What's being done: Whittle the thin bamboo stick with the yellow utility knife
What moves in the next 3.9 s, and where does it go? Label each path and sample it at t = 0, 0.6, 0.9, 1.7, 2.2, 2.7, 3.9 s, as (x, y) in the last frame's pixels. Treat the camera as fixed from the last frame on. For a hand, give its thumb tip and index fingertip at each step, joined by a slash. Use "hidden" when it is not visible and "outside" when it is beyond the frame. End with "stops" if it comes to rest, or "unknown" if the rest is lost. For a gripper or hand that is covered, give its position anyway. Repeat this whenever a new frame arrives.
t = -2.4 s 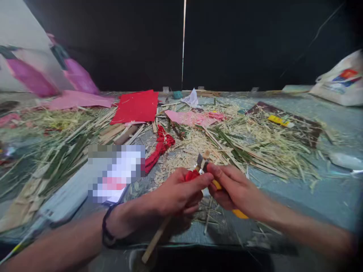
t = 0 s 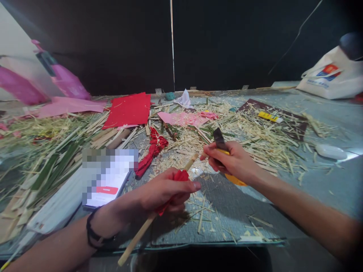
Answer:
thin bamboo stick: (162, 207) (164, 209) (162, 208) (162, 216) (162, 215) (162, 220) (183, 188)
yellow utility knife: (227, 160) (219, 166) (218, 167) (215, 169) (214, 168) (215, 171) (228, 159)
small red cloth: (179, 181) (182, 182) (176, 181) (176, 185) (176, 185) (178, 186) (186, 185)
left hand: (203, 187)/(174, 201) (204, 187)/(179, 205) (196, 172)/(178, 195) (198, 174)/(179, 200) (200, 175)/(178, 199) (203, 180)/(179, 203) (208, 191)/(181, 212)
right hand: (201, 147)/(204, 160) (194, 162)/(199, 166) (210, 142)/(205, 166) (199, 165)/(204, 170) (199, 166)/(204, 172) (199, 169)/(202, 172) (209, 145)/(212, 149)

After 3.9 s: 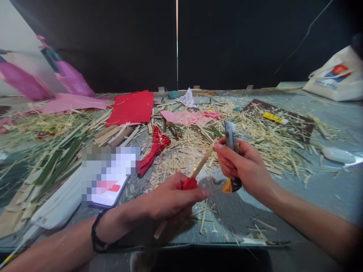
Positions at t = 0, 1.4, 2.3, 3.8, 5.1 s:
thin bamboo stick: (186, 187) (185, 182) (184, 179) (187, 183) (188, 183)
yellow utility knife: (233, 160) (225, 197) (217, 195) (220, 193) (220, 191)
left hand: (212, 192)/(184, 212) (215, 190)/(192, 212) (210, 179)/(186, 204) (214, 190)/(205, 206) (216, 189)/(193, 203)
right hand: (214, 145)/(216, 149) (209, 190)/(221, 207) (197, 175)/(212, 200) (199, 178)/(217, 200) (198, 180)/(218, 198)

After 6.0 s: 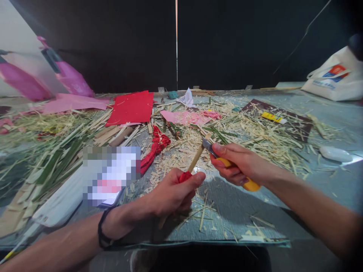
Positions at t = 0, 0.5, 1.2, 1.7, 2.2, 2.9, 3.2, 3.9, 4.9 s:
thin bamboo stick: (183, 182) (186, 180) (187, 182) (187, 181) (186, 183) (187, 183) (185, 185) (183, 188) (183, 191)
yellow utility knife: (230, 165) (222, 184) (221, 187) (220, 190) (229, 165) (221, 190) (230, 164) (226, 167) (226, 168)
left hand: (209, 174)/(182, 197) (206, 176)/(184, 199) (210, 181)/(196, 201) (211, 184)/(188, 205) (209, 174)/(185, 198) (212, 182)/(197, 200) (210, 179)/(186, 200) stops
right hand: (210, 147)/(224, 168) (201, 164)/(217, 184) (196, 175)/(216, 193) (198, 171)/(217, 190) (207, 146)/(223, 166) (193, 177)/(213, 195) (206, 148)/(221, 168) stops

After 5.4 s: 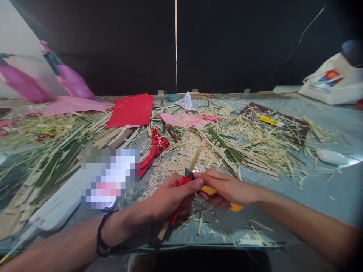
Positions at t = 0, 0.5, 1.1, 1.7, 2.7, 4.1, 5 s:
thin bamboo stick: (182, 188) (183, 185) (186, 187) (174, 202) (165, 217) (169, 215) (169, 219)
yellow utility knife: (213, 191) (215, 182) (223, 167) (218, 170) (216, 191) (216, 203) (217, 207)
small red cloth: (183, 185) (183, 183) (186, 184) (183, 185) (182, 180) (182, 190) (183, 194)
left hand: (204, 179)/(186, 204) (202, 177)/(184, 205) (207, 184)/(184, 211) (202, 179)/(183, 206) (208, 183)/(206, 208) (213, 206)/(197, 215) (220, 215)/(186, 216)
right hand: (192, 174)/(206, 194) (197, 164)/(206, 182) (212, 150)/(213, 144) (203, 159)/(196, 148) (199, 169)/(210, 197) (196, 185)/(211, 213) (197, 186)/(217, 213)

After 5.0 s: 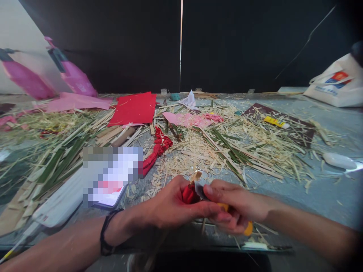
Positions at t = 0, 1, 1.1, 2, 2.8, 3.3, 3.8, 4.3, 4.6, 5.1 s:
yellow utility knife: (224, 209) (223, 210) (223, 210) (222, 201) (220, 203) (221, 205) (219, 199) (221, 196) (225, 176) (222, 195)
small red cloth: (189, 194) (190, 197) (190, 197) (190, 190) (189, 189) (189, 191) (189, 185) (189, 187) (186, 183) (189, 185)
left hand: (227, 218)/(192, 217) (227, 219)/(188, 218) (226, 217)/(189, 220) (218, 199)/(190, 210) (221, 207)/(190, 208) (223, 208)/(188, 210) (216, 188)/(191, 208) (216, 189)/(192, 210) (210, 179)/(187, 204) (220, 195)/(192, 208)
right hand: (204, 187)/(223, 215) (203, 187)/(225, 217) (203, 187)/(224, 217) (202, 177)/(221, 208) (199, 182)/(219, 206) (199, 184)/(220, 211) (199, 170)/(216, 200) (198, 173)/(219, 203) (210, 148)/(220, 174) (201, 174)/(221, 205)

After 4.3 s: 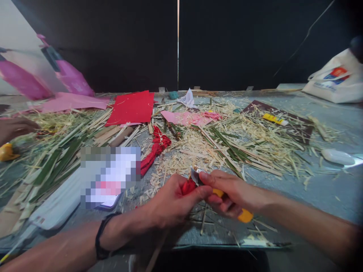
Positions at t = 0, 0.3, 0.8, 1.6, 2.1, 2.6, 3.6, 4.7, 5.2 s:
yellow utility knife: (220, 195) (224, 175) (220, 194) (222, 184) (223, 199) (214, 196) (221, 203) (219, 205) (219, 198)
small red cloth: (188, 187) (185, 183) (187, 185) (186, 183) (189, 192) (188, 186) (189, 194) (189, 194) (187, 187)
left hand: (215, 188)/(190, 209) (208, 178)/(185, 203) (219, 194)/(191, 207) (207, 176)/(185, 202) (222, 205)/(185, 212) (212, 185)/(190, 206) (222, 209)/(190, 213) (223, 204)/(187, 216) (220, 197)/(194, 212)
right hand: (197, 172)/(217, 202) (209, 146)/(218, 172) (199, 173)/(220, 204) (209, 151)/(217, 182) (199, 179)/(221, 208) (201, 169)/(211, 204) (199, 182)/(220, 217) (199, 182)/(218, 213) (201, 174)/(218, 205)

